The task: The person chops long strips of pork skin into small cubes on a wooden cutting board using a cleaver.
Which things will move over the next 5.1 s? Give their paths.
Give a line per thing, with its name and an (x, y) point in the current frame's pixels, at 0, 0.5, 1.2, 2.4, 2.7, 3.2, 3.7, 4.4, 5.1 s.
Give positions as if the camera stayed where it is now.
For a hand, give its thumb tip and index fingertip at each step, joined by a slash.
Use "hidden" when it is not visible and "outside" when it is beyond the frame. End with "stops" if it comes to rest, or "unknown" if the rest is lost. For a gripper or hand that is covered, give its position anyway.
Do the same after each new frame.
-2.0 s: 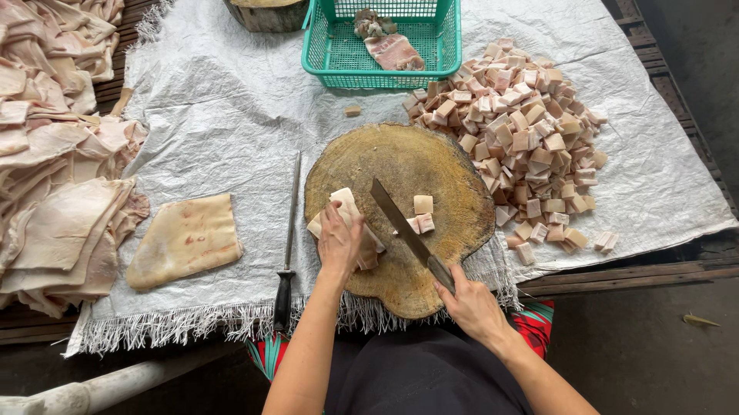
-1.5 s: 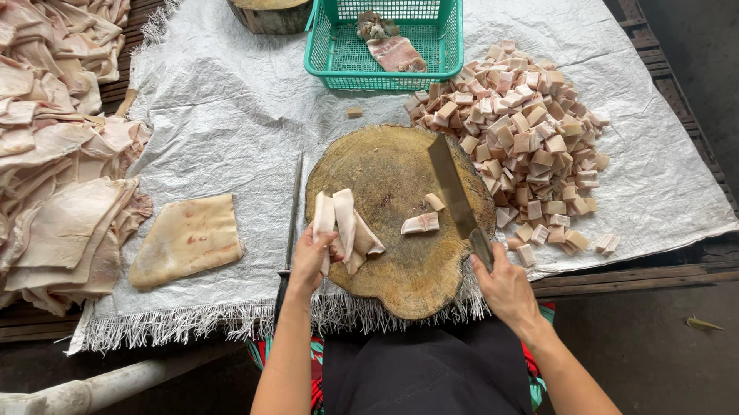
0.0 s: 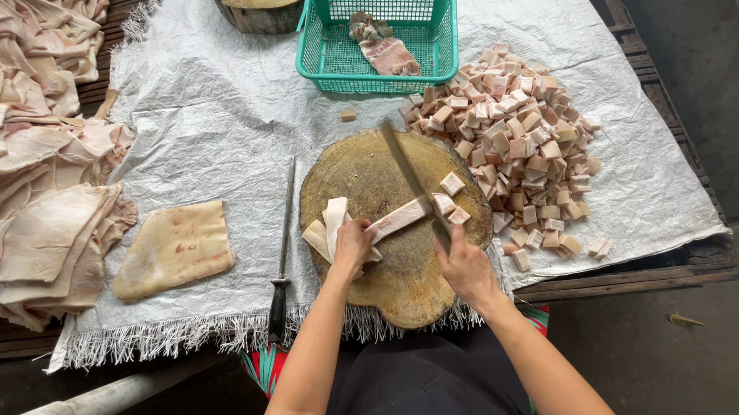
steel cleaver: (417, 188) (441, 163) (433, 169) (415, 214) (427, 180) (410, 217) (470, 199) (460, 215) (426, 245)
pinkish pork skin strip: (398, 219) (399, 220) (408, 217) (405, 224) (406, 222) (393, 230) (414, 217) hidden hidden
left hand: (374, 230)/(369, 227) (382, 227)/(376, 224) (389, 225)/(384, 223) (395, 227)/(388, 220) (393, 226)/(388, 222) (391, 230)/(386, 220) (411, 222)/(406, 206) (401, 222)/(400, 221) (351, 217)/(327, 196)
right hand: (433, 242)/(449, 237) (462, 227)/(471, 228) (454, 233)/(464, 231) (438, 261)/(453, 257) (451, 250)/(460, 248) (436, 266)/(445, 272) (478, 259)/(482, 264) (474, 277)/(480, 274) (456, 289)/(469, 288)

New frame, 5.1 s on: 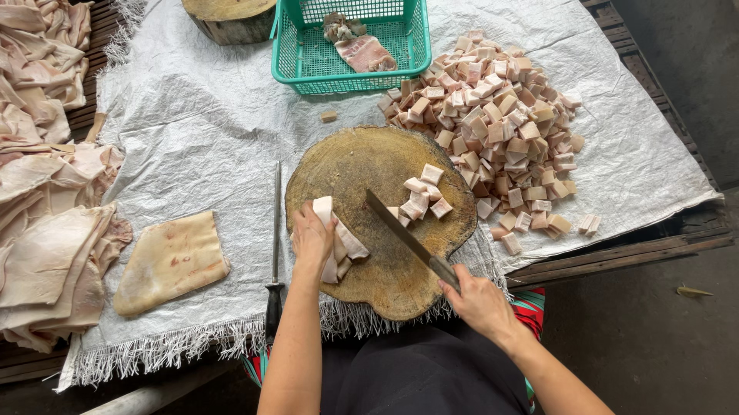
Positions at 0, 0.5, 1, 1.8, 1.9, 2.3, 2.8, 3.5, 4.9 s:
steel cleaver: (410, 240) (444, 187) (449, 182) (429, 186) (424, 209) (447, 156) (422, 203) (426, 197) (414, 192)
long white pork skin strip: (327, 231) (332, 226) (410, 218) (402, 226) (402, 228) (397, 227) stops
left hand: (336, 218)/(310, 200) (348, 228)/(336, 225) (375, 225)/(375, 223) (371, 239)/(365, 235) (370, 239)/(366, 234) (371, 238)/(369, 235) (372, 238)/(368, 235) (382, 233)/(378, 233) (377, 224)/(374, 220)
right hand: (443, 281)/(456, 279) (463, 236)/(478, 235) (464, 237)/(479, 235) (450, 250)/(465, 242) (448, 253)/(464, 244) (470, 232)/(481, 229) (448, 250)/(460, 250) (450, 252)/(461, 251) (440, 257)/(450, 255)

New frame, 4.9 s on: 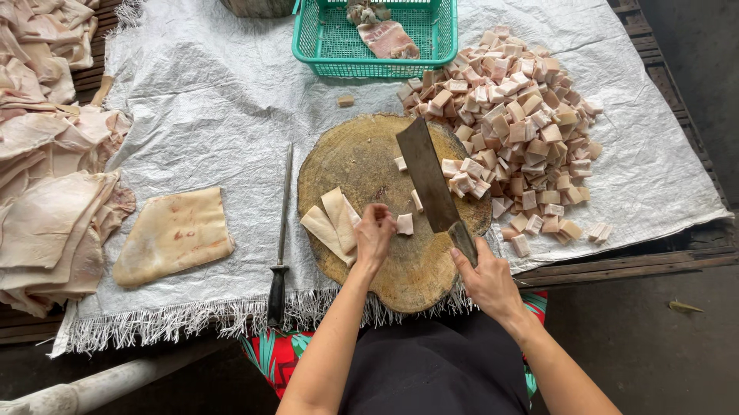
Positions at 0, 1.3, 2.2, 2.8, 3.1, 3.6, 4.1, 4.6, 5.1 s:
steel cleaver: (432, 186) (449, 193) (447, 154) (447, 200) (444, 180) (430, 208) (411, 222) (426, 192) (450, 206)
tan pork skin strip: (339, 218) (405, 218) (407, 218) (406, 215) (414, 211) (407, 219) (404, 220) (398, 221) hidden
short white pork skin strip: (352, 213) (352, 213) (352, 213) (352, 213) (352, 213) (352, 213) (352, 213) (354, 224) (359, 228)
left hand: (388, 216)/(385, 211) (382, 224)/(381, 220) (390, 222)/(386, 221) (405, 214)/(405, 209) (401, 215)/(397, 210) (398, 215)/(394, 211) (387, 212)/(383, 205) (333, 198)/(330, 188) (352, 209)/(341, 205)
right hand: (454, 253)/(463, 252) (466, 247)/(479, 245) (468, 248)/(478, 241) (467, 253)/(478, 253) (468, 247)/(479, 238) (458, 258)/(468, 254) (436, 273)/(450, 268) (455, 261)/(464, 257) (473, 262)/(489, 261)

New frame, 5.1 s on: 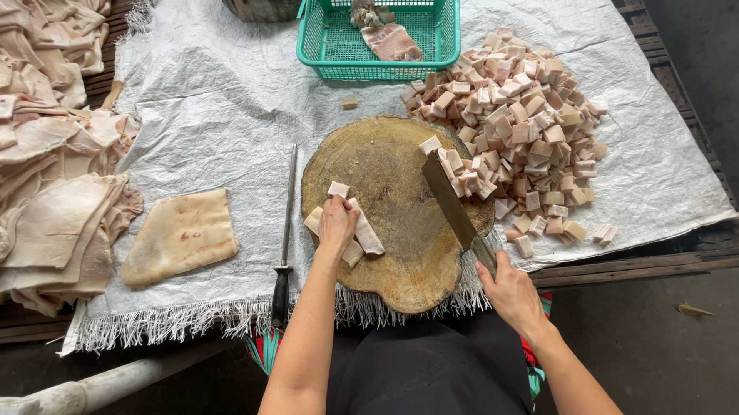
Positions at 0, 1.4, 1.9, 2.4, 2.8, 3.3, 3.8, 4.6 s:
steel cleaver: (455, 207) (448, 207) (399, 236) (448, 169) (418, 215) (406, 241) (452, 204) (436, 180)
short white pork skin strip: (364, 228) (396, 226) (387, 232) (413, 216) (406, 220) (404, 220) hidden hidden
wide cream pork skin strip: (331, 235) (331, 235) (331, 235) (331, 235) (331, 235) (337, 238) (398, 212) (403, 223)
left hand: (356, 210)/(346, 206) (381, 229)/(376, 225) (371, 234)/(368, 231) (400, 216)/(400, 212) (396, 219)/(392, 216) (324, 220)/(303, 208) (381, 221)/(390, 213) (380, 229)/(375, 224)
right hand: (477, 263)/(493, 262) (468, 260)/(479, 263) (425, 282)/(439, 271) (471, 247)/(480, 242) (445, 267)/(456, 266) (441, 287)/(452, 280) (474, 256)/(490, 255) (456, 260)/(467, 255)

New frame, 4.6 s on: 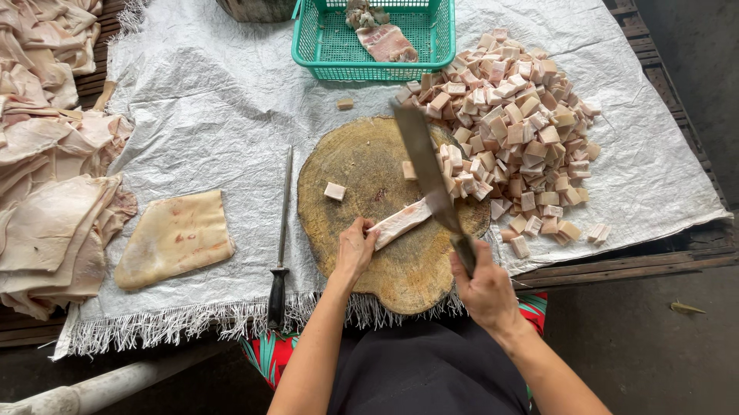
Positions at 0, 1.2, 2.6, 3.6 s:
steel cleaver: (432, 180) (413, 213) (414, 208) (407, 216)
right hand: (452, 259)/(463, 255) (449, 269)/(459, 268) (436, 266)/(451, 256) (434, 265)/(444, 268)

